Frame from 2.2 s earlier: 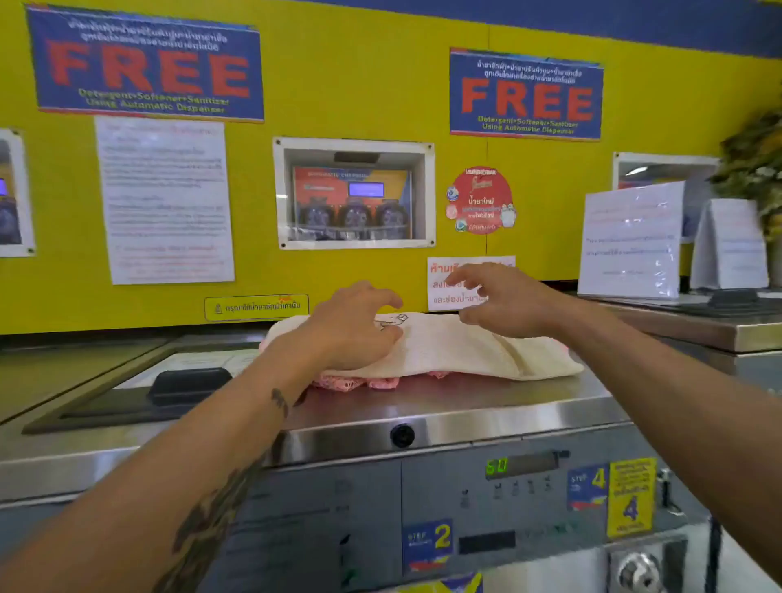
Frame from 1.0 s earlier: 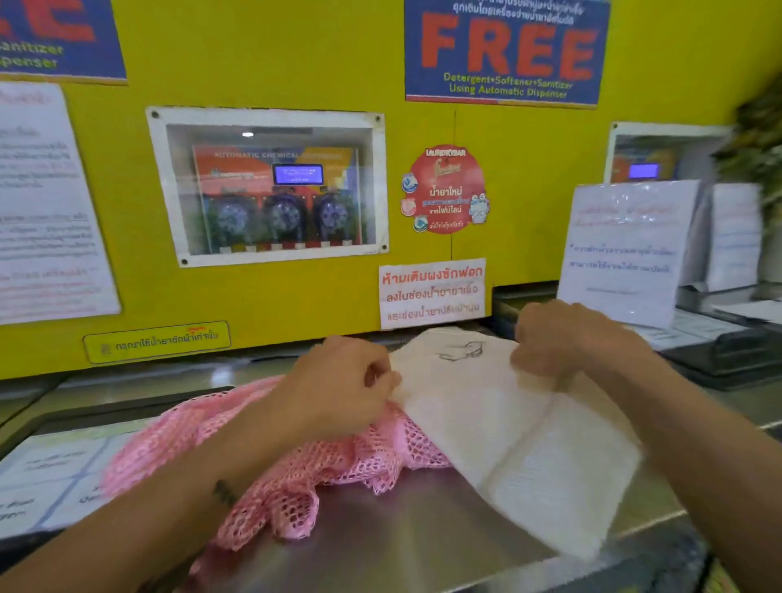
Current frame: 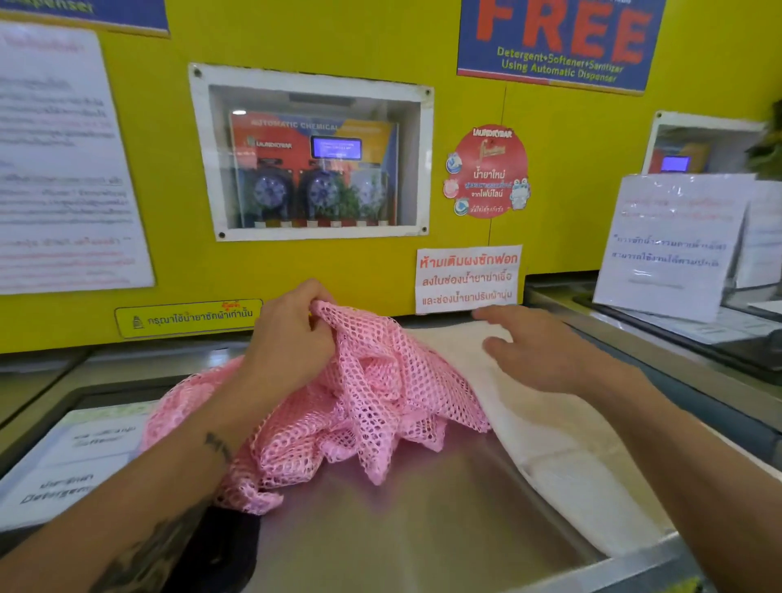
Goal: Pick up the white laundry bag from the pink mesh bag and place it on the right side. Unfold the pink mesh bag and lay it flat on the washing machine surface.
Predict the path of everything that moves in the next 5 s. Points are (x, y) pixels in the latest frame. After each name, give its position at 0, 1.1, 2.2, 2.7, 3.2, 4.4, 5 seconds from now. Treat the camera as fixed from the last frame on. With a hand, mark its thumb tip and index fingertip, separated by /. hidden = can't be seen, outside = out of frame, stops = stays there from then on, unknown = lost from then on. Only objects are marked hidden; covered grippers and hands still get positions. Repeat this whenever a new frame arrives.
pink mesh laundry bag: (263, 446) (277, 430) (196, 422) (214, 419) (303, 479) (247, 507) (236, 487)
pink mesh laundry bag: (385, 379) (492, 386) (245, 426) stops
left hand: (318, 317)/(337, 314) (325, 403)/(336, 366) (145, 449)/(158, 358) (135, 407)/(143, 360) (58, 512)/(63, 471) (99, 414)/(102, 382) (117, 419)/(124, 367)
right hand: (482, 342)/(474, 306) (474, 341)/(448, 293) (237, 376)/(239, 329) (309, 371)/(293, 395) (260, 364)/(243, 356) (246, 393)/(273, 364) (214, 413)/(253, 377)

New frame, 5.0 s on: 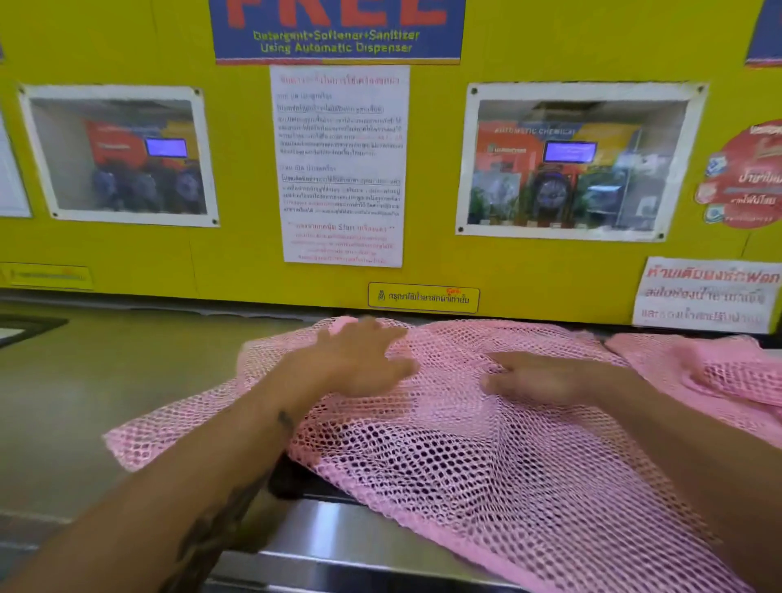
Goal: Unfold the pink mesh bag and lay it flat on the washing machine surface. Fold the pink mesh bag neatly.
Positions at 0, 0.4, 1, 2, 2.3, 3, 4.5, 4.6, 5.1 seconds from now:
pink mesh laundry bag: (470, 446) (469, 459) (404, 450) (417, 447) (433, 453) (407, 437) (425, 483) (422, 485) (456, 464)
left hand: (418, 365)/(404, 327) (360, 334)/(374, 327) (321, 328)/(324, 314) (337, 366)/(299, 339) (371, 362)/(357, 340) (352, 429)/(325, 415) (385, 389)/(349, 373) (395, 377)/(360, 353) (547, 327)/(533, 311)
right hand: (475, 377)/(484, 355) (482, 353)/(481, 344) (393, 310)/(384, 312) (415, 370)/(405, 345) (427, 369)/(431, 348) outside/(385, 423) (519, 438)/(481, 383) (518, 434)/(485, 378) (668, 370)/(640, 321)

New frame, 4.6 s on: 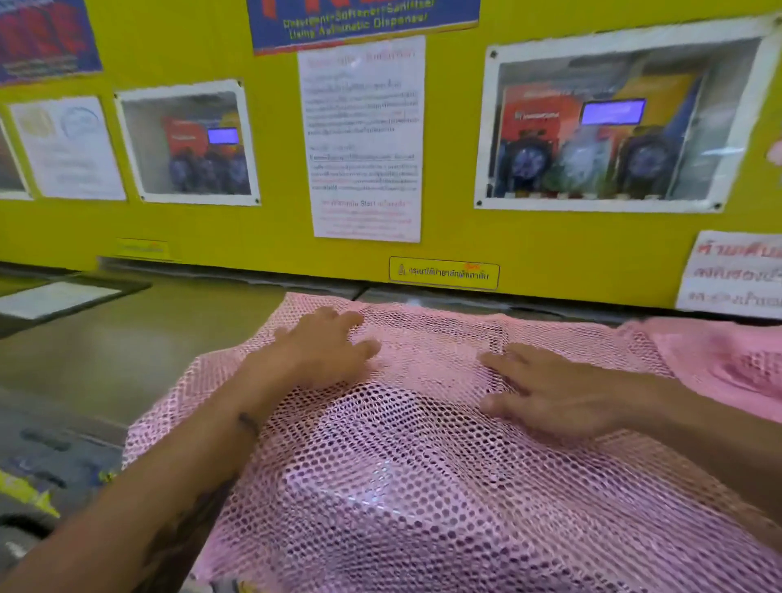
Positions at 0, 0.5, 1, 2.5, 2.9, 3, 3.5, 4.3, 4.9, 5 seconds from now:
pink mesh laundry bag: (434, 452) (465, 461) stops
pink mesh laundry bag: (721, 364) (721, 364) (763, 412) (547, 331) (546, 419) (539, 420) (492, 396) (391, 367) (372, 395) (360, 373)
left hand: (381, 340)/(362, 320) (536, 301)/(530, 285) (699, 330)/(682, 305) (483, 297)/(492, 288) (493, 331)/(478, 302) (480, 368)/(471, 307) (463, 275)/(424, 301) (338, 254)/(321, 225) (232, 297)/(253, 284) (223, 275)/(245, 261)
right hand: (483, 400)/(477, 350) (678, 354)/(661, 300) outside (634, 318)/(632, 320) (595, 353)/(562, 330) (608, 376)/(562, 355) (576, 264)/(580, 266) (441, 261)/(440, 247) (360, 269)/(360, 275) (352, 239)/(347, 240)

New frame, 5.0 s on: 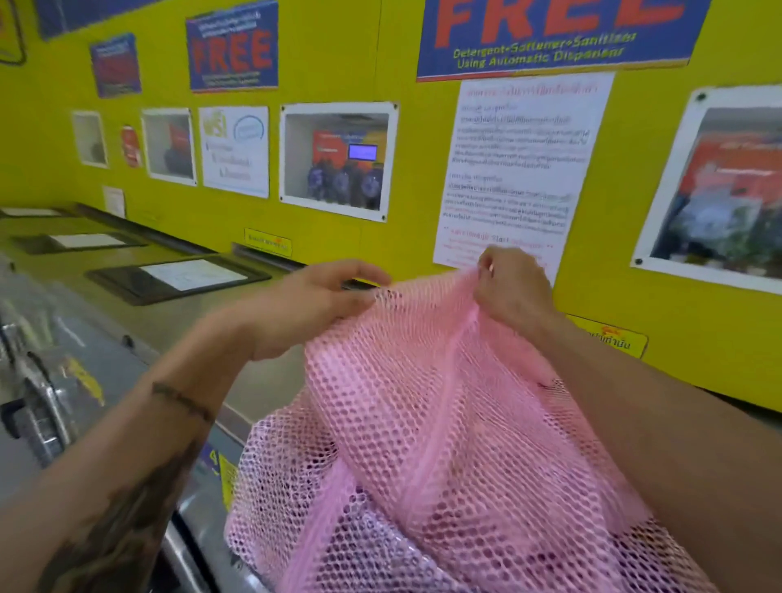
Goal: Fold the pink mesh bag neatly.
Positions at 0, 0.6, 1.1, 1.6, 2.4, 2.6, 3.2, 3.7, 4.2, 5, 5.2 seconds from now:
pink mesh laundry bag: (464, 422) (444, 451) (511, 383) (596, 434) outside outside outside (593, 536) (492, 449) (417, 468) (414, 489)
left hand: (371, 299)/(392, 287) (537, 438)/(486, 427) (396, 281)/(390, 291) (604, 448)/(590, 439) (734, 458)/(721, 430) outside outside (432, 394)/(410, 358) (323, 376)/(328, 376) (303, 374)/(322, 356) (242, 442)/(265, 399)
right hand: (487, 278)/(479, 277) (530, 397)/(525, 383) (693, 359)/(671, 344) (745, 423)/(724, 415) outside outside outside (606, 399)/(570, 377) (538, 267)/(537, 273) (424, 313)/(418, 318) (406, 332)/(387, 323)

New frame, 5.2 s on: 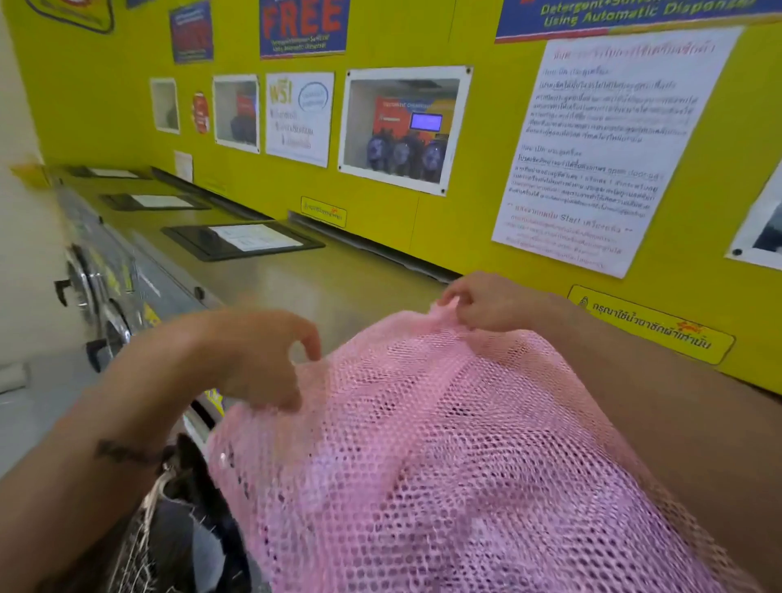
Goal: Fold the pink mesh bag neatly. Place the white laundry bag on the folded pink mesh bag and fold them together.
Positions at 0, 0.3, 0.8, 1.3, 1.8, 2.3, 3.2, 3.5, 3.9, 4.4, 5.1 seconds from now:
pink mesh laundry bag: (513, 501) (513, 501) (513, 501) (513, 501) (513, 501) (513, 501) (479, 495) (489, 482) (505, 479) (438, 434) (333, 556)
pink mesh laundry bag: (464, 459) (521, 478) (686, 572) (686, 572) outside outside outside outside (684, 548) (437, 403) (326, 545)
left hand: (306, 391)/(326, 354) (433, 366)/(426, 331) (577, 391)/(587, 371) outside outside outside outside outside (530, 466)/(615, 425) (417, 316)/(429, 291) (500, 356)/(499, 333)
right hand: (461, 307)/(441, 297) (488, 321)/(479, 303) (746, 388)/(713, 366) outside outside outside outside outside (661, 284)/(657, 281) (489, 289)/(488, 271) (607, 367)/(597, 333)

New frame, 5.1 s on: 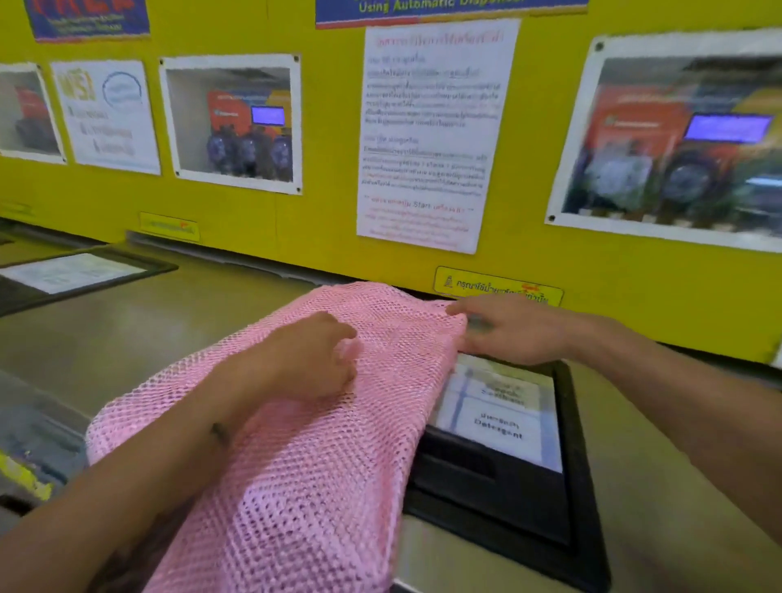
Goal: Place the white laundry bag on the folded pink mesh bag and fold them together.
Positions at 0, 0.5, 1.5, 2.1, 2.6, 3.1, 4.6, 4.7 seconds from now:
white zippered laundry bag: outside outside outside (330, 437) (304, 464) (206, 459) hidden hidden
pink mesh laundry bag: (312, 440) (312, 440) (312, 440) (312, 440) (312, 440) (312, 440) (341, 306) (357, 320)
pink mesh laundry bag: (312, 428) (312, 428) (312, 428) (312, 428) (312, 428) (312, 428) (343, 297) (358, 311)
left hand: (369, 357)/(369, 331) outside (729, 494)/(704, 459) (248, 365)/(260, 319) (221, 449)/(236, 400) outside/(186, 436) (258, 204)/(275, 174) (272, 212)/(283, 172)
right hand: (464, 344)/(454, 311) outside outside/(769, 414) (385, 318)/(387, 276) (319, 386)/(318, 357) outside/(197, 444) (384, 235)/(380, 204) (404, 241)/(402, 214)

